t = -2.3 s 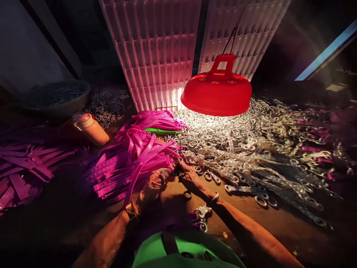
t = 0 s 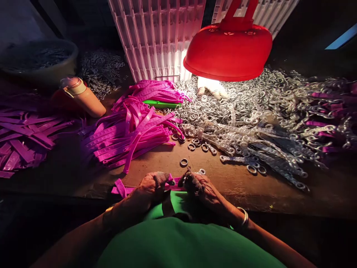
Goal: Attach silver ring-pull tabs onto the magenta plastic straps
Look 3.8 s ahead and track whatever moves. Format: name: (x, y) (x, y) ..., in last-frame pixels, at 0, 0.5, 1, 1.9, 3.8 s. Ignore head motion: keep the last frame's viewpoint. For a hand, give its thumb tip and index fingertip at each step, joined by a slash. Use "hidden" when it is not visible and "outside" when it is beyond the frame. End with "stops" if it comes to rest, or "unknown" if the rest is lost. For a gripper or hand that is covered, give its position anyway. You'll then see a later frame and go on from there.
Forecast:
silver ring-pull tab: (181, 182) (177, 173) (177, 178) (175, 170) (189, 174)
right hand: (187, 183)/(188, 190) (181, 170)/(179, 177) (177, 174)/(180, 181) (175, 168)/(176, 171) (175, 197)/(173, 194)

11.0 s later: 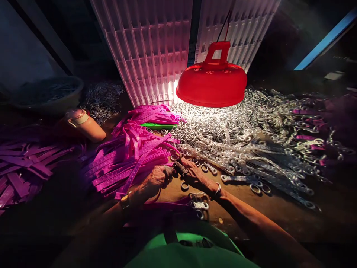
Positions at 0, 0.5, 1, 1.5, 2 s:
magenta plastic strap: (139, 194) (136, 209) (141, 210) (139, 209) (157, 208)
silver ring-pull tab: (177, 167) (183, 207) (186, 199) (197, 204) (194, 197)
left hand: (175, 175)/(175, 177) (181, 203)/(169, 216) (184, 208)/(177, 216) (189, 199)/(182, 209) unknown
right hand: (178, 169)/(175, 168) (182, 218)/(180, 207) (180, 214)/(184, 213) (191, 185)/(192, 182) (206, 160)/(201, 155)

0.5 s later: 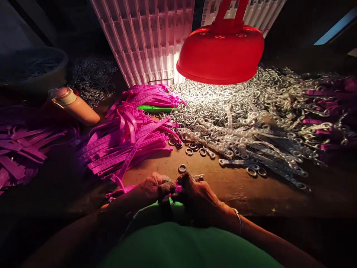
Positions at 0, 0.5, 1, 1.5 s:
magenta plastic strap: (134, 191) (139, 191) (137, 190) (155, 189)
silver ring-pull tab: (180, 188) (183, 181) (194, 185) (191, 179)
left hand: (178, 185)/(166, 197) (181, 190)/(174, 197) (186, 182)/(179, 190) unknown
right hand: (178, 198)/(177, 188) (177, 195)/(180, 194) (189, 168)/(189, 166) (205, 145)/(201, 140)

